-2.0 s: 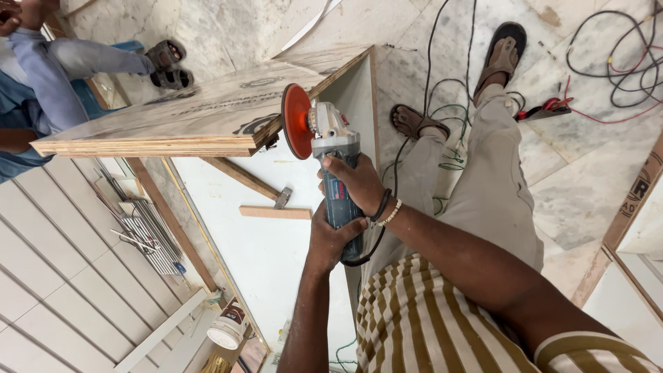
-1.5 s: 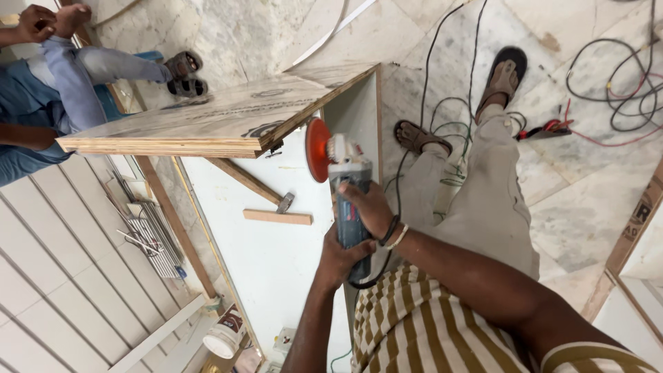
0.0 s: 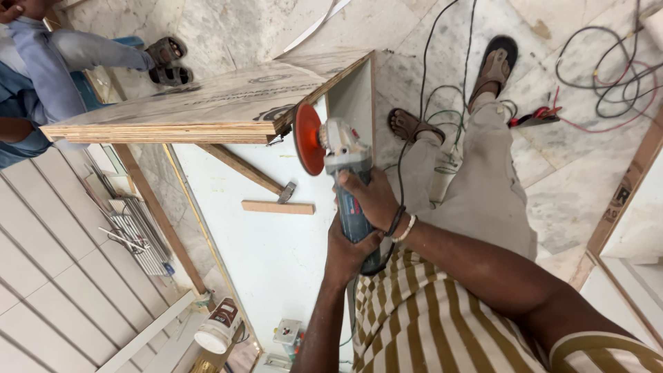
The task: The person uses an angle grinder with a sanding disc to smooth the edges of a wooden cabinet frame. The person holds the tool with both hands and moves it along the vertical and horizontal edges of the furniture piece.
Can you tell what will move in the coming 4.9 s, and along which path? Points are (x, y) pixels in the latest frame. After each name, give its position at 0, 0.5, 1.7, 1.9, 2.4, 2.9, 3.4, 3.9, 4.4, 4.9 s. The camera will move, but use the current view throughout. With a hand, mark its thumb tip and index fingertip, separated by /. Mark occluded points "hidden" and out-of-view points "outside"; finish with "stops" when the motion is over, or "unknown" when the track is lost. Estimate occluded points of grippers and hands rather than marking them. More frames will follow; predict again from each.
blue angle grinder with orange sanding disc: (347, 176) (357, 173) (349, 198) (363, 175) (355, 176) (338, 224) (369, 219) (362, 209) (339, 259) (340, 247)
left hand: (380, 236)/(368, 213) (381, 231)/(370, 212) (385, 260)/(369, 229) (392, 236)/(376, 210) (382, 241)/(369, 217) (372, 293)/(356, 258) (397, 285)/(384, 253) (395, 277)/(378, 248) (378, 321)/(361, 284) (370, 305)/(360, 277)
right hand: (343, 180)/(338, 179) (354, 161)/(347, 174) (345, 203)/(339, 198) (360, 175)/(353, 177) (350, 173)/(346, 180) (327, 233)/(328, 222) (365, 220)/(362, 216) (354, 212)/(353, 213) (328, 273)/(330, 256) (329, 244)/(337, 242)

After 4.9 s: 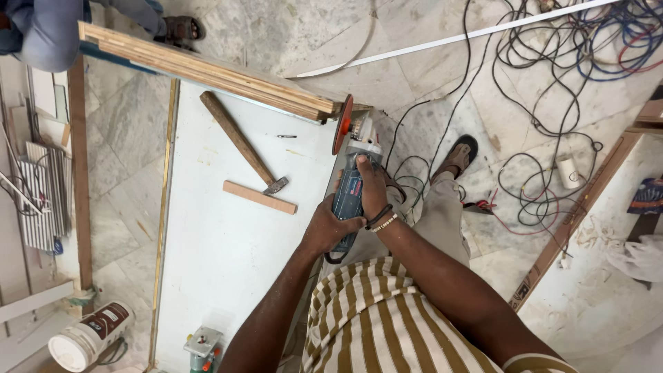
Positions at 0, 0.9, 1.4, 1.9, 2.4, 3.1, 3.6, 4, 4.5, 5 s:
blue angle grinder with orange sanding disc: (357, 169) (393, 139) (389, 139) (392, 142) (491, 125) (481, 121) (534, 151) (601, 148) (533, 128) (479, 99)
left hand: (364, 222)/(350, 205) (399, 194)/(387, 181) (403, 194)/(385, 170) (403, 208)/(379, 176) (388, 129)/(373, 120) (369, 83)/(340, 66) (376, 107)/(353, 89) (432, 127)/(430, 126) (403, 76)/(389, 94) (392, 79)/(365, 76)
right hand: (361, 158)/(348, 168) (403, 125)/(383, 142) (396, 123)/(378, 143) (395, 134)/(382, 146) (521, 110)/(483, 113) (522, 103)/(479, 110) (580, 150)/(530, 135) (643, 149)/(600, 130) (544, 126)/(526, 123) (491, 97)/(474, 98)

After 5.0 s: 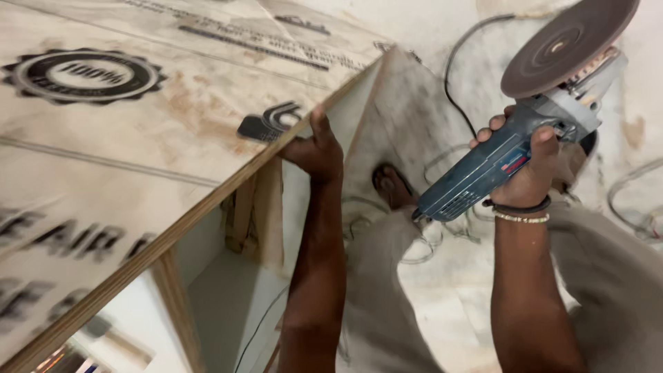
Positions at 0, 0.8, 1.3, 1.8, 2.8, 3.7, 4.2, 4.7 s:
blue angle grinder with orange sanding disc: (521, 130) (492, 95) (448, 140) (419, 138) (406, 131) (409, 122) (410, 132) (411, 117)
left hand: (317, 112)/(269, 113) (371, 109)/(320, 101) (453, 201)/(437, 181) (421, 195)/(420, 173) (408, 185)/(395, 165) (411, 178)/(399, 154) (409, 187)/(396, 166) (413, 173)/(400, 154)
right hand: (550, 131)/(511, 119) (520, 86)/(485, 75) (464, 129)/(437, 131) (430, 126)/(416, 130) (405, 125)/(397, 128) (410, 116)/(400, 117) (413, 125)/(402, 128) (412, 111)/(401, 115)

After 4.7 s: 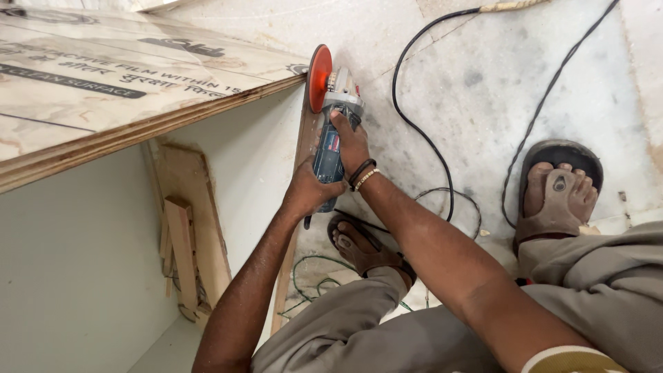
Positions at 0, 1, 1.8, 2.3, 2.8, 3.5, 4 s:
blue angle grinder with orange sanding disc: (336, 122) (339, 132) (334, 130) (336, 146) (343, 137) (340, 132) (343, 139)
left hand: (343, 188)/(330, 167) (344, 198)/(331, 178) (342, 193)/(327, 176) (342, 207)/(327, 186) (347, 202)/(325, 171) (346, 196)/(330, 175) (347, 203)/(329, 180)
right hand: (336, 113)/(328, 122) (340, 124)/(333, 131) (333, 120)/(324, 128) (338, 135)/(330, 141) (350, 126)/(335, 136) (344, 120)/(333, 132) (347, 128)/(334, 140)

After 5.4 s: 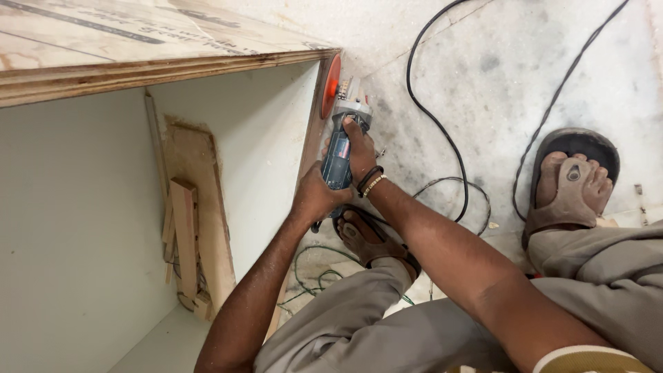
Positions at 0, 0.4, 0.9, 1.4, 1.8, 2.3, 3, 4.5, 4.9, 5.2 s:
blue angle grinder with orange sanding disc: (345, 130) (348, 118) (339, 111) (339, 124) (348, 121) (340, 113) (332, 118) (324, 111) (317, 107) (310, 109)
left hand: (350, 193)/(331, 172) (354, 181)/(336, 160) (348, 177)/(332, 154) (342, 192)/(327, 162) (352, 187)/(328, 155) (349, 181)/(329, 152) (342, 188)/(320, 158) (336, 185)/(318, 157) (332, 186)/(315, 163) (327, 187)/(308, 162)
right hand: (349, 119)/(336, 133) (353, 105)/(340, 118) (339, 98)/(333, 111) (340, 117)/(332, 121) (359, 112)/(341, 123) (340, 101)/(328, 112) (331, 107)/(326, 114) (326, 96)/(318, 105) (311, 98)/(313, 103) (300, 103)/(302, 106)

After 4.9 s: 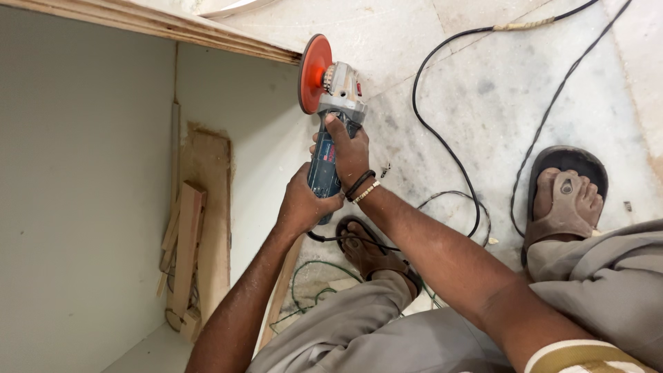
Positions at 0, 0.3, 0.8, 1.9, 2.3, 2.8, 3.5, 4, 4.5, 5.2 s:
blue angle grinder with orange sanding disc: (334, 126) (328, 127) (352, 123) (323, 127) (309, 126) (317, 117) (346, 131) (331, 122) (308, 122) (327, 131)
left hand: (342, 201)/(326, 179) (337, 202)/(320, 177) (356, 190)/(340, 169) (332, 203)/(313, 177) (325, 206)/(307, 178) (324, 200)/(308, 168) (349, 192)/(340, 171) (335, 195)/(323, 164) (319, 204)/(302, 174) (331, 202)/(318, 177)
right hand: (331, 117)/(329, 123) (321, 120)/(320, 125) (355, 109)/(343, 120) (322, 118)/(318, 125) (301, 118)/(302, 125) (317, 111)/(313, 116) (353, 115)/(337, 129) (333, 109)/(325, 121) (302, 113)/(302, 120) (330, 117)/(322, 127)

